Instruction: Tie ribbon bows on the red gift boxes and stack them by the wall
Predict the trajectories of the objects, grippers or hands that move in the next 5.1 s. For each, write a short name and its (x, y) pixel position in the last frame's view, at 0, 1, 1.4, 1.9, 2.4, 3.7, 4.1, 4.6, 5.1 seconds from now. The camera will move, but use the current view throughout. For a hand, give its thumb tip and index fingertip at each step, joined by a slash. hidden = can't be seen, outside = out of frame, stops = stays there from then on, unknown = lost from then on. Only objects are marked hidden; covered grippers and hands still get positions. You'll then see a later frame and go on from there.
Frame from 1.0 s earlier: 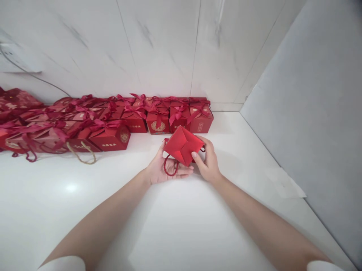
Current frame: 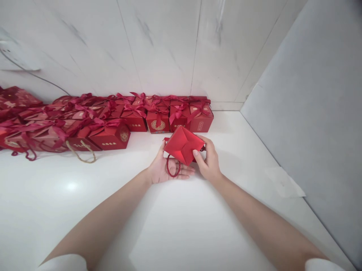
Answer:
left hand: (164, 142)/(192, 163) (165, 142)/(191, 164) (164, 143)/(190, 164) (165, 142)/(190, 164) (165, 143)/(191, 164) (172, 148)/(173, 137) (174, 150)/(175, 139) (177, 155)/(169, 138) (157, 143)/(162, 148)
right hand: (195, 151)/(197, 136) (196, 150)/(198, 137) (196, 149)/(198, 136) (197, 149)/(198, 136) (197, 148)/(198, 136) (192, 151)/(191, 135) (195, 149)/(191, 136) (194, 151)/(190, 137) (193, 146)/(193, 136)

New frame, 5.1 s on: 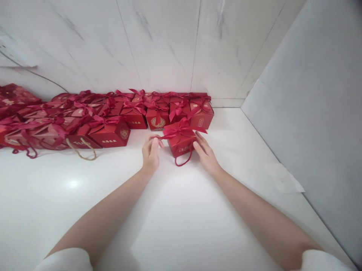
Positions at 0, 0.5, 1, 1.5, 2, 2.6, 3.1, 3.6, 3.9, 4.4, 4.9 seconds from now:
red gift box with ribbon bow and red cord handles: (181, 140) (184, 141) (181, 142) (183, 139) (181, 144) (181, 144) (181, 144) (181, 140) (180, 140) (183, 139) (190, 137)
left hand: (156, 140)/(162, 145) (183, 159)/(171, 130) (177, 157)/(159, 133) (182, 163)/(161, 133) (167, 143)/(169, 136) (168, 142)/(170, 136) (166, 143)/(171, 135) (180, 157)/(170, 131) (178, 156)/(174, 135) (182, 155)/(170, 129) (175, 151)/(176, 133)
right hand: (193, 143)/(193, 133) (197, 142)/(192, 138) (192, 158)/(197, 134) (192, 157)/(196, 136) (191, 151)/(189, 133) (191, 151)/(189, 132) (191, 150)/(190, 132) (200, 135)/(189, 136) (197, 138)/(186, 137) (196, 139)/(187, 137) (205, 133)/(190, 139)

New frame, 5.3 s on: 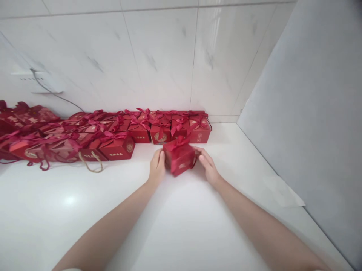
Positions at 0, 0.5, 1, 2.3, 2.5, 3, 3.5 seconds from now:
red gift box with ribbon bow and red cord handles: (179, 157) (173, 164) (171, 180) (168, 174) (170, 178) (169, 177) (166, 185)
left hand: (165, 152)/(167, 149) (147, 144)/(153, 149) (168, 165)/(163, 154) (169, 168)/(167, 168) (169, 169)/(168, 168) (164, 167)/(166, 161) (157, 164)/(158, 162)
right hand: (199, 155)/(194, 148) (201, 151)/(195, 148) (186, 162)/(182, 154) (168, 201)/(157, 207) (189, 192)/(179, 206) (195, 180)/(190, 184) (187, 210)/(182, 204)

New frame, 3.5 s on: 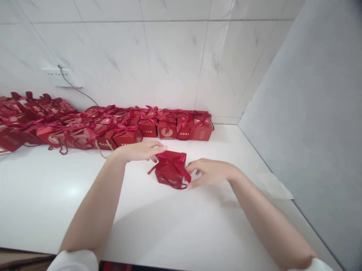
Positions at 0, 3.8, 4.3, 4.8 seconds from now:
right hand: (188, 188)/(185, 184) (169, 195)/(170, 198) (168, 194)/(168, 198) (168, 193)/(167, 196)

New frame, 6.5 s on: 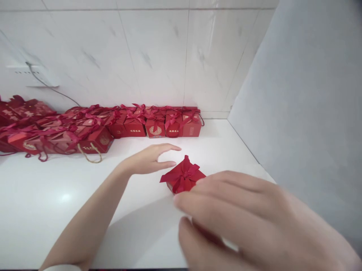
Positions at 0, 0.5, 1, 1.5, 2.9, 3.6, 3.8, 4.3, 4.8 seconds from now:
red gift box with ribbon bow and gold lettering: (184, 178) (184, 178) (173, 180) (178, 174) (172, 169) (167, 169) (168, 166) (166, 165) (160, 167)
left hand: (177, 164)/(183, 151) (172, 153)/(168, 153) (170, 169)/(172, 158) (172, 170)/(171, 166) (177, 160)/(175, 156) (169, 151)/(170, 153) (160, 169)/(164, 162) (163, 159)/(157, 166) (165, 162)/(147, 158)

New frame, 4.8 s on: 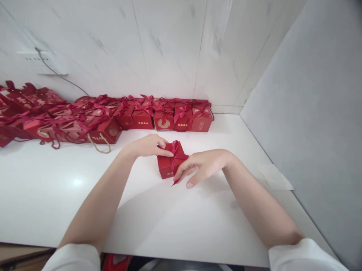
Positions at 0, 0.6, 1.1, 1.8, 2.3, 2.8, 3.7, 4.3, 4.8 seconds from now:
left hand: (175, 155)/(155, 151) (173, 150)/(163, 157) (176, 155)/(161, 155) (176, 148)/(173, 147) (175, 155)/(173, 154) (173, 157)/(169, 154) (164, 151)/(158, 148) (161, 153)/(152, 155) (159, 155)/(150, 152)
right hand: (188, 190)/(174, 183) (182, 131)/(179, 137) (178, 142)/(177, 148) (180, 150)/(187, 151) (180, 146)/(184, 148) (180, 136)/(189, 148) (182, 144)/(187, 148) (181, 149)/(187, 155) (183, 151)/(188, 158)

